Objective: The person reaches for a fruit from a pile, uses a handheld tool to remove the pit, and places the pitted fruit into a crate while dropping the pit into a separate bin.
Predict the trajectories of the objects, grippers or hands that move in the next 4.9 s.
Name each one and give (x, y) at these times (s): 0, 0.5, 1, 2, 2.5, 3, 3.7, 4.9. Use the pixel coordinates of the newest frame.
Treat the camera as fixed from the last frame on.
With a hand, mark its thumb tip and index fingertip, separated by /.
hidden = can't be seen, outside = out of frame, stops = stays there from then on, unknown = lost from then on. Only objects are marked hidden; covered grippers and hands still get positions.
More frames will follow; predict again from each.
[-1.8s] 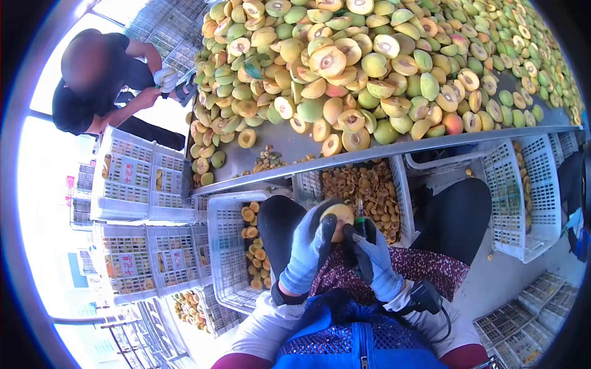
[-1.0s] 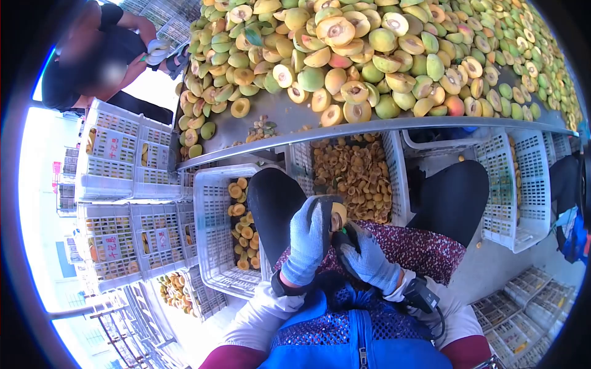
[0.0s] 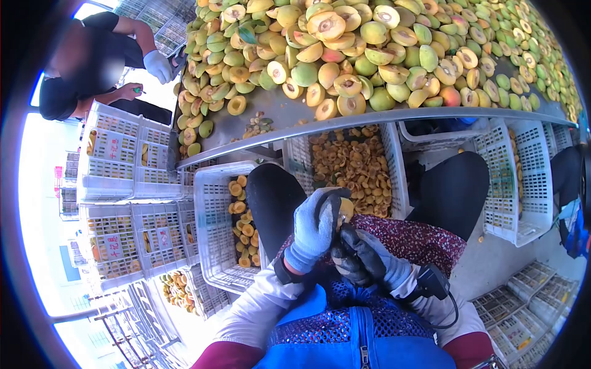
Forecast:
green-handled pitting tool: (343, 235) (356, 215) (359, 198) (354, 198) (353, 180) (333, 193) (332, 220) (356, 202)
yellow peach half: (344, 211) (265, 204) hidden hidden hidden hidden hidden hidden
yellow peach half: hidden hidden hidden hidden (245, 105) (323, 178) (331, 197) hidden
left hand: (336, 202)/(343, 193) (266, 196)/(263, 188) (245, 104)/(227, 96) (207, 111)/(202, 113) (246, 103)/(240, 96) (313, 167)/(320, 159) (322, 192)/(326, 178) (230, 198)/(225, 191)
right hand: (349, 231)/(338, 256) (362, 206)/(351, 225) (361, 189)/(347, 203) (356, 190)/(346, 203) (356, 178)/(343, 184) (329, 202)/(336, 190) (340, 221)/(328, 228) (358, 199)/(343, 209)

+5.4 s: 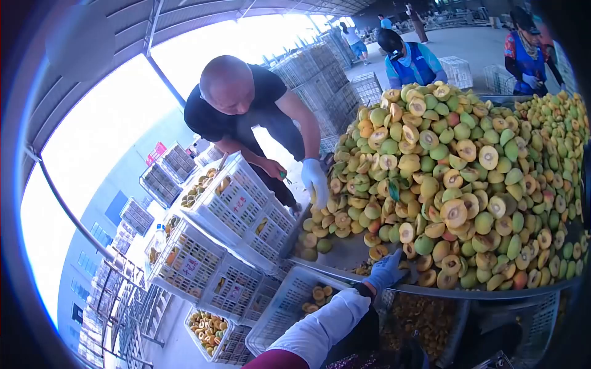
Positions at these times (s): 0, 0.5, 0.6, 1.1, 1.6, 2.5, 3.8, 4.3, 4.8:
green-handled pitting tool: (415, 347) (414, 342) (407, 342) (389, 358) (392, 358) (389, 367) (422, 330) (404, 349) (401, 357)
yellow peach half: hidden (400, 326) (402, 333) (389, 348) (389, 348) (398, 354) hidden hidden hidden
orange peach half: (379, 253) (379, 253) (379, 253) (379, 253) (379, 253) (379, 253) (415, 308) (408, 339) (405, 347)
left hand: (407, 271)/(400, 255) (398, 313)/(403, 316) (399, 319)/(406, 322) (389, 342)/(393, 337) (382, 341)/(391, 335) (398, 351)/(406, 342) (417, 303)/(415, 295) (404, 329)/(410, 326) (405, 345)/(407, 335)
right hand: (411, 340)/(405, 338) (416, 344)/(414, 338) (404, 350)/(408, 345) (384, 366)/(390, 356) (385, 364)/(389, 356) (396, 362)/outside (425, 335)/(417, 330) (398, 356)/(403, 347) (392, 365)/(400, 350)

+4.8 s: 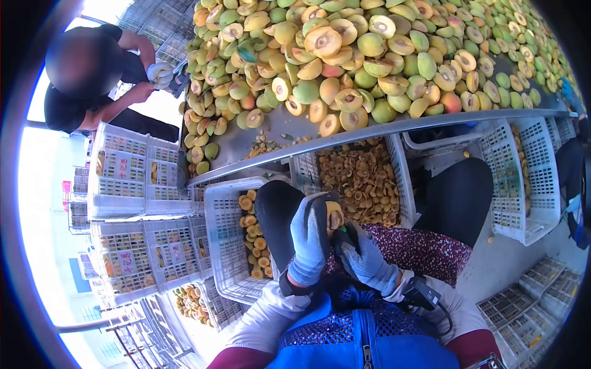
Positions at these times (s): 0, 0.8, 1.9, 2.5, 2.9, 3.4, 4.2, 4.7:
green-handled pitting tool: (344, 230) (343, 238) (341, 241) (339, 244) (340, 247) (349, 223) (350, 208) (335, 183)
orange peach half: (333, 217) (330, 220) (337, 223) (335, 232) (336, 230) hidden hidden hidden
yellow peach half: hidden hidden hidden hidden (258, 134) (258, 134) (258, 134) (314, 162)
left hand: (335, 213)/(328, 199) (322, 211)/(328, 206) (325, 212)/(333, 200) (328, 225)/(337, 216) (327, 214)/(341, 209) (245, 185)/(238, 182) (257, 140)/(247, 134) (315, 162)/(303, 157)
right hand: (337, 246)/(338, 223) (339, 243)/(331, 237) (342, 247)/(330, 239) (339, 252)/(329, 250) (346, 237)/(347, 265) (354, 220)/(340, 230) (354, 202)/(339, 216) (343, 186)/(332, 192)

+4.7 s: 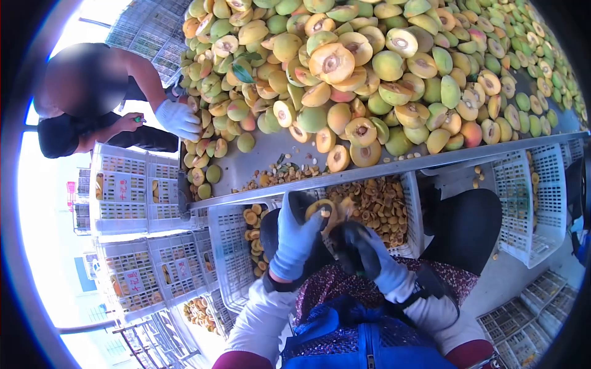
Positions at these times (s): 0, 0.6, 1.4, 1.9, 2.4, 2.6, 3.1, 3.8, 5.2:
green-handled pitting tool: (344, 231) (325, 268) (327, 285) (338, 295) (367, 268) (362, 258) (360, 235) (376, 250) (336, 255)
yellow peach half: (321, 215) (309, 264) (321, 275) (335, 277) (265, 278) (247, 277) hidden hidden hidden
small green peach half: (246, 142) (246, 142) (246, 142) (246, 142) (246, 142) (246, 142) (264, 150) (240, 260) hidden
left hand: (322, 210)/(310, 203) (304, 256)/(306, 239) (316, 267)/(321, 252) (337, 270)/(342, 253) (251, 256)/(254, 250) (238, 221)/(237, 219) (267, 159)/(273, 154) (245, 261)/(240, 252) (324, 244)/(321, 227)
right hand: (352, 235)/(340, 239) (320, 279)/(322, 263) (330, 287)/(319, 298) (347, 285)/(335, 311) (372, 259)/(365, 280) (366, 248)/(358, 269) (362, 232)/(348, 246) (375, 260)/(371, 251) (328, 269)/(331, 253)

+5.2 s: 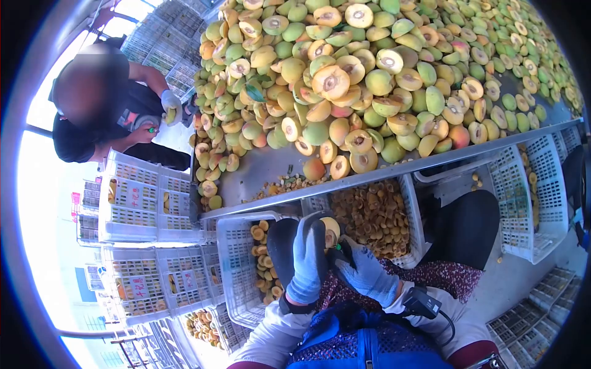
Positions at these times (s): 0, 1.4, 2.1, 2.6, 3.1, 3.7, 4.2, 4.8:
green-handled pitting tool: (339, 248) (343, 286) (356, 254) (356, 239) (369, 247) (377, 222) (361, 246) (366, 265)
yellow-green peach half: (329, 232) (338, 258) hidden hidden hidden hidden hidden hidden
red-orange peach half: (314, 169) (314, 169) (316, 165) (343, 228) (258, 282) hidden hidden hidden
green peach half: (316, 133) (316, 133) (316, 133) (316, 133) (316, 133) (301, 148) (349, 235) (357, 254)
left hand: (327, 234)/(324, 218) (333, 253)/(339, 245) (326, 166)/(305, 162) (330, 223)/(347, 208) (255, 253)/(249, 248) (308, 152)/(298, 139) (343, 230)/(342, 220) (356, 253)/(352, 235)
right hand: (332, 260)/(334, 246) (351, 275)/(355, 301) (358, 250)/(348, 256) (355, 251)/(354, 238) (370, 256)/(367, 240) (379, 230)/(375, 228) (356, 260)/(365, 244) (359, 278)/(364, 259)

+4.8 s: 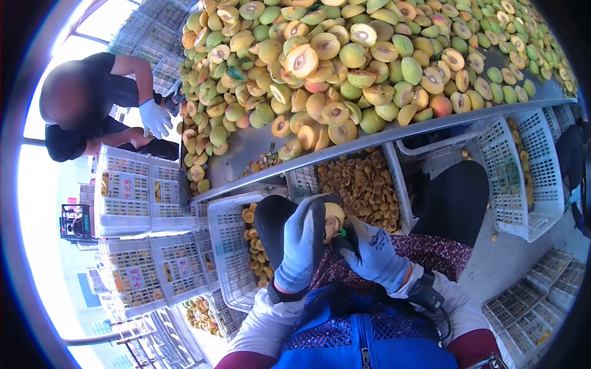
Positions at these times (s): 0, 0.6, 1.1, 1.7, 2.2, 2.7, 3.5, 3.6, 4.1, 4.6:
green-handled pitting tool: (344, 233) (331, 244) (346, 228) (351, 200) (337, 220) (337, 237) (344, 213) (344, 206) (342, 220) (338, 234)
green peach half: (332, 220) (328, 227) (228, 228) hidden hidden hidden hidden hidden hidden hidden
yellow-green peach half: (290, 150) (290, 150) (290, 150) (299, 162) (327, 204) (330, 222) (320, 235) (318, 230) (320, 222) (323, 228)
left hand: (330, 218)/(325, 200) (319, 220)/(326, 210) (232, 220)/(227, 217) (303, 158)/(293, 151) (318, 195)/(323, 187) (323, 216)/(326, 208) (318, 218)/(323, 208) (315, 216)/(319, 206) (324, 218)/(321, 206) (320, 219)/(321, 209)
right hand: (337, 247)/(341, 227) (340, 246)/(328, 266) (354, 220)/(342, 241) (355, 202)/(348, 206) (331, 230)/(336, 214) (333, 250)/(332, 232) (335, 227)/(338, 209) (333, 226)/(336, 210) (336, 236)/(342, 219) (335, 246)/(342, 233)

